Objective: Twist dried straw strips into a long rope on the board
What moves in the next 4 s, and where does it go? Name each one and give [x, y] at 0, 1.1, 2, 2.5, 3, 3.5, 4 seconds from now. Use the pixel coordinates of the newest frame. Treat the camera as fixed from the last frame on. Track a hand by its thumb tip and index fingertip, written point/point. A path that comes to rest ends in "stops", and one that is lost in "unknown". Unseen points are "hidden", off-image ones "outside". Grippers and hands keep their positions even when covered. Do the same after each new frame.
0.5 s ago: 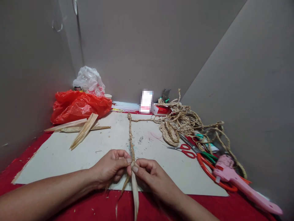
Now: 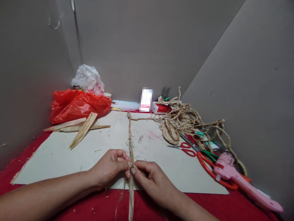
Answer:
left hand: [135, 164]/[131, 165] [130, 174]/[132, 171] [135, 164]/[133, 166] [138, 171]/[135, 169] [137, 168]/[132, 174] stops
right hand: [130, 168]/[129, 180] [130, 166]/[138, 183] [131, 167]/[133, 179] [132, 166]/[139, 178] [135, 168]/[139, 181] [132, 171]/[140, 179] [135, 173]/[137, 184]

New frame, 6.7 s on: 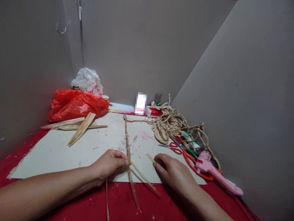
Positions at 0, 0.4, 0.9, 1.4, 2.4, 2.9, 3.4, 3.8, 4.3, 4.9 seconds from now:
narrow straw strip: [151, 159] [151, 187] [153, 191] [153, 190] [153, 200] [151, 203] [149, 206] hidden hidden hidden
left hand: [132, 162]/[129, 164] [131, 164]/[130, 165] [131, 163]/[130, 165] [134, 163]/[130, 165] [135, 163]/[131, 168] [130, 164]/[126, 169] [133, 164]/[129, 170] [134, 161]/[129, 170] [130, 161]/[127, 165] [133, 161]/[128, 168]
right hand: [158, 162]/[157, 163] [141, 167]/[143, 171] [134, 168]/[134, 165] [134, 166]/[133, 169] [137, 165]/[139, 174] [139, 166]/[138, 172] [133, 167]/[136, 179] [130, 167]/[132, 176] [132, 176]/[126, 171] [129, 158]/[130, 171]

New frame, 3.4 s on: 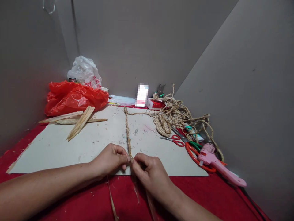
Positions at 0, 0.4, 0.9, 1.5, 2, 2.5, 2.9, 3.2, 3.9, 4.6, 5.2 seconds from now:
left hand: [133, 159]/[129, 164] [134, 156]/[129, 165] [130, 156]/[127, 160] [133, 156]/[128, 163] [129, 157]/[129, 167] [127, 163]/[131, 166] [127, 157]/[131, 154] [130, 162]/[132, 170] [132, 163]/[129, 170] [131, 162]/[126, 172] [135, 159]/[130, 168]
right hand: [134, 161]/[136, 173] [130, 161]/[132, 170] [132, 170]/[126, 165] [129, 153]/[130, 166] [128, 155]/[130, 163] [125, 157]/[133, 166] [129, 161]/[132, 166] [130, 163]/[134, 170] [131, 165]/[132, 174] [129, 170]/[124, 176] [136, 162]/[137, 166]

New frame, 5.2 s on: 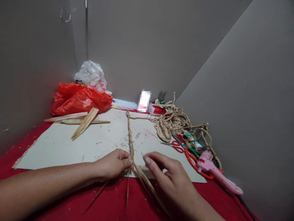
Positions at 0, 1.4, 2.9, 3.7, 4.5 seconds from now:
wide dried husk piece: [85, 123] [85, 123] [85, 123] [85, 123] [91, 113]
left hand: [138, 160]/[133, 169] [130, 166]/[132, 168] [136, 170]/[129, 171] [132, 172]/[127, 171] [93, 118]/[91, 117]
right hand: [140, 163]/[140, 168] [128, 163]/[132, 174] [129, 183]/[126, 190] [127, 162]/[137, 175] [130, 161]/[140, 173]

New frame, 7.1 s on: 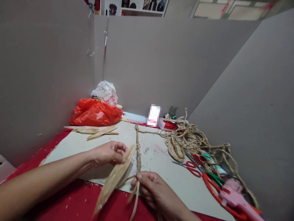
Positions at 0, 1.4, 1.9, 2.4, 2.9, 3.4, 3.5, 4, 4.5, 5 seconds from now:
wide dried husk piece: [114, 177] [129, 187] [127, 190] [128, 194] [134, 203] [92, 89] [93, 115] [84, 142] stops
narrow straw strip: hidden hidden hidden hidden hidden [133, 201] [133, 201] [131, 202] [117, 198] [110, 197]
left hand: [126, 163]/[127, 154] [134, 180]/[129, 177] [136, 181]/[134, 179] [134, 182]/[130, 182] [140, 182]/[140, 189] [94, 96]/[95, 98] [97, 116]/[95, 113] [140, 173]/[138, 179] [135, 172]/[132, 176] [137, 173]/[133, 175]
right hand: [138, 172]/[141, 185] [134, 174]/[133, 185] [135, 175]/[130, 182] [133, 176]/[132, 186] [136, 177]/[136, 187] [133, 178]/[139, 189] [134, 177]/[140, 189] [135, 178]/[132, 184] [137, 176]/[134, 184] [137, 173]/[135, 184]

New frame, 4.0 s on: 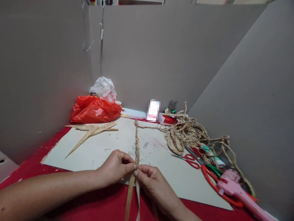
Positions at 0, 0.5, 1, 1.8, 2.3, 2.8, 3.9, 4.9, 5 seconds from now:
narrow straw strip: [130, 193] [116, 191] [110, 190] [101, 190] hidden hidden hidden hidden hidden
left hand: [138, 167]/[137, 172] [134, 165]/[131, 170] [135, 167]/[132, 169] [131, 163]/[129, 164] [132, 173]/[132, 176] [129, 171]/[133, 173] [128, 168]/[128, 174] [127, 178]/[129, 177] [129, 183]/[131, 180]
right hand: [134, 171]/[132, 177] [135, 169]/[133, 177] [135, 167]/[134, 177] [136, 167]/[131, 175] [138, 167]/[139, 181] [135, 168]/[137, 185] [130, 168]/[138, 188] [128, 172]/[132, 183] [129, 173]/[133, 183]

